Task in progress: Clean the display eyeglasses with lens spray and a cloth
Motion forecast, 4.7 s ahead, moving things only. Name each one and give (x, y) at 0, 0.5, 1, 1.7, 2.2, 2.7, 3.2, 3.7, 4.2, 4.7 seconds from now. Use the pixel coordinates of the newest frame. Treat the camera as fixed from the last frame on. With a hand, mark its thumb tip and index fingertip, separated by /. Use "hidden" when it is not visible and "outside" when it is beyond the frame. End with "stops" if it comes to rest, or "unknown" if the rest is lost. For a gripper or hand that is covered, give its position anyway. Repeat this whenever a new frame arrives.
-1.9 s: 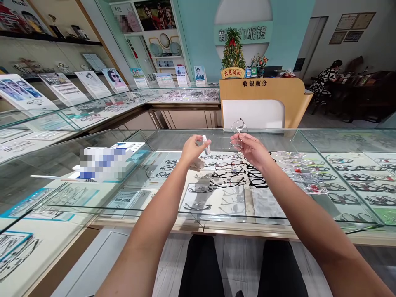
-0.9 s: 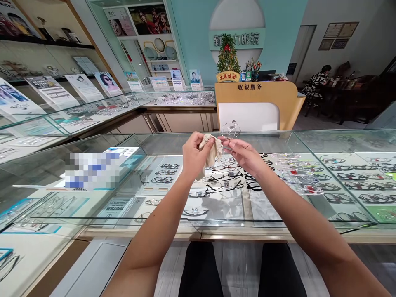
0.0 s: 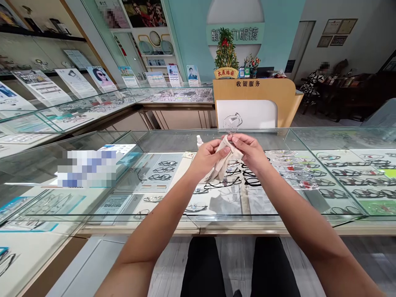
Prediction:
beige cleaning cloth: (222, 158) (249, 107) (252, 105) (247, 117) (239, 111) (223, 106) (230, 109) (236, 111) (236, 118) (235, 102)
thin metal-frame eyeglasses: (231, 129) (251, 42) (254, 54) (242, 66) (251, 72) (237, 96) (241, 97) (252, 99) (247, 100) (247, 99)
left hand: (233, 148)/(228, 150) (257, 61)/(255, 80) (251, 70)/(249, 93) (256, 84)/(250, 90) (237, 71)/(238, 96) (228, 70)/(229, 89) (242, 77)/(235, 89) (245, 93)/(241, 94) (237, 72)/(233, 95) (246, 86)/(238, 88)
right hand: (232, 139)/(228, 139) (250, 56)/(242, 66) (257, 66)/(244, 70) (247, 75)/(238, 82) (256, 74)/(253, 80) (236, 95)/(233, 100) (235, 97)/(235, 103) (251, 96)/(249, 102) (242, 98)/(241, 106) (243, 92)/(241, 102)

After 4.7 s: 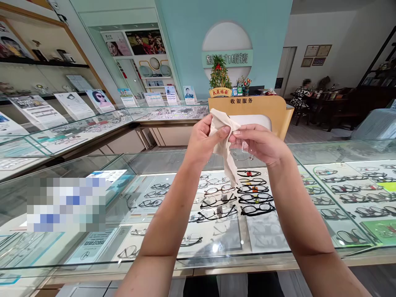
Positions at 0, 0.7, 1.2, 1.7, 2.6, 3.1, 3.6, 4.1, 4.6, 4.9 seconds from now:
beige cleaning cloth: (225, 142) (223, 140) (202, 146) (200, 139) (186, 127) (186, 126) (185, 127) (185, 126) (185, 127) (191, 127)
thin metal-frame eyeglasses: (236, 137) (236, 138) (232, 127) (234, 131) (220, 102) (227, 103) (224, 104) (219, 107) (224, 103) (228, 101)
left hand: (235, 127)/(228, 123) (226, 117)/(224, 123) (196, 101)/(200, 107) (239, 143)/(223, 106) (212, 113)/(187, 94) (214, 112)/(195, 99) (213, 111)/(196, 102) (213, 113)/(193, 100) (214, 113)/(197, 105) (219, 115)/(204, 105)
right hand: (231, 134)/(231, 139) (226, 135)/(226, 139) (238, 122)/(239, 129) (242, 125)/(242, 137) (239, 117)/(250, 96) (246, 116)/(254, 93) (244, 116)/(248, 102) (238, 123)/(243, 117) (246, 115)/(250, 92) (249, 114)/(254, 77)

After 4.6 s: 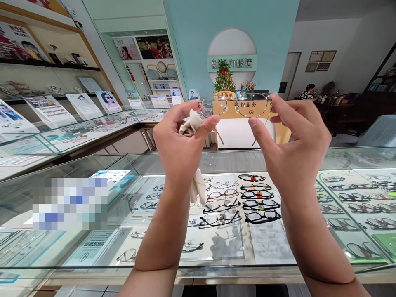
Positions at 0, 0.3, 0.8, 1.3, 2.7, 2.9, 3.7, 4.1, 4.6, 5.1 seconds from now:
beige cleaning cloth: (192, 130) (199, 129) (203, 129) (208, 135) (204, 131) (204, 133) (204, 131) (211, 149) (217, 158) (220, 173)
left hand: (223, 116)/(206, 107) (227, 118)/(212, 108) (224, 117)/(202, 99) (233, 126)/(202, 100) (225, 120)/(194, 99) (226, 120)/(196, 98) (226, 118)/(201, 98) (226, 120)/(202, 100) (226, 119)/(199, 100) (216, 106)/(220, 114)
right hand: (257, 118)/(261, 95) (260, 117)/(267, 80) (261, 117)/(265, 84) (271, 107)/(256, 100) (269, 104)/(258, 98) (271, 103)/(258, 100) (270, 103)/(256, 98) (269, 103)/(257, 102) (265, 105)/(255, 110) (258, 111)/(251, 104)

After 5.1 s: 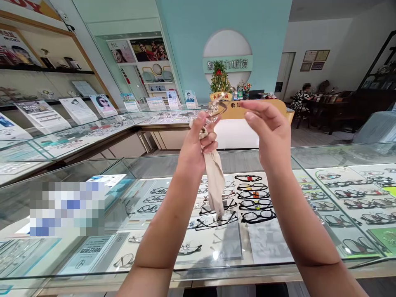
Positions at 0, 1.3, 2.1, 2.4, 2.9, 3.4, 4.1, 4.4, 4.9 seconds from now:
beige cleaning cloth: (213, 175) (174, 181) (177, 193) (177, 196) (175, 205) (173, 207) (174, 210) stops
thin metal-frame eyeglasses: (219, 106) (213, 144) (215, 178) (220, 180) stops
white display case drawer with glass front: hidden hidden hidden hidden (266, 283) (266, 283) (266, 283) (253, 282) (259, 276)
left hand: (207, 109)/(211, 117) (198, 129)/(186, 143) (200, 143)/(188, 152) (202, 148)/(187, 155) (189, 171)/(174, 165) (203, 243)/(177, 223) (237, 279)/(237, 279) (234, 269)/(235, 269) (233, 269)/(233, 270)
right hand: (247, 114)/(241, 106) (220, 150)/(220, 153) (221, 180)/(223, 183) (219, 161)/(221, 166) (323, 194)/(315, 192) (348, 212)/(351, 201) (347, 209)/(352, 200) (350, 208)/(361, 202) (350, 209)/(361, 204)

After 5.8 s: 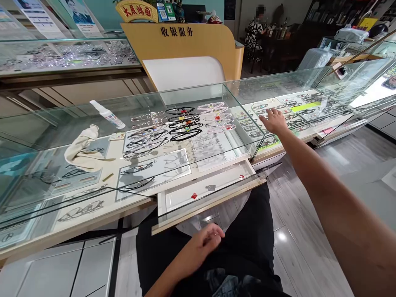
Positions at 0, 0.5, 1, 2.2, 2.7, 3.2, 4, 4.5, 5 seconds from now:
white display case drawer with glass front: (207, 193) (213, 192) (213, 197) stops
clear pink eyeglasses: (220, 127) (220, 127) (220, 127) (235, 170) (228, 153) (230, 151) (228, 150) (231, 149) (234, 147)
left hand: (222, 238)/(223, 240) (221, 216)/(221, 193) (223, 240)/(225, 215) (238, 173)/(234, 177) (230, 152)/(227, 155) (230, 152)/(228, 154) (235, 158)/(233, 153) (238, 147)/(235, 148) (217, 125)/(214, 122)
right hand: (260, 115)/(266, 110) (263, 119)/(269, 114) (254, 144)/(260, 131) (257, 136)/(264, 124) (264, 127)/(266, 121) (265, 126)/(267, 121) (276, 118)/(272, 121) (275, 124)/(275, 130) (277, 123)/(273, 127)

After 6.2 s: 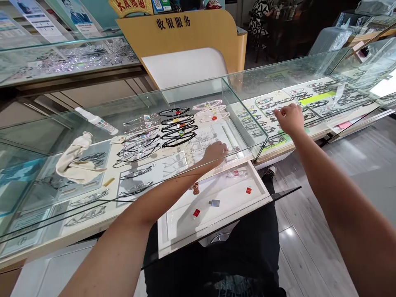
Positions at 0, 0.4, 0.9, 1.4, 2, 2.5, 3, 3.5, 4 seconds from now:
clear pink eyeglasses: (225, 147) (229, 141) (230, 143) (231, 144) (232, 142) (235, 143) (230, 137) stops
left hand: (226, 151)/(226, 152) (228, 142)/(228, 143) (230, 153)/(229, 153) (238, 153)/(236, 155) (230, 143)/(230, 144) (233, 144)/(233, 148) (241, 147)/(239, 150) (261, 181)/(243, 190) (212, 114)/(211, 117)
right hand: (275, 110)/(279, 118) (276, 112)/(279, 118) (276, 112)/(280, 118) (277, 112)/(280, 117) (277, 112)/(279, 118) (276, 112)/(279, 118) (270, 113)/(281, 106) stops

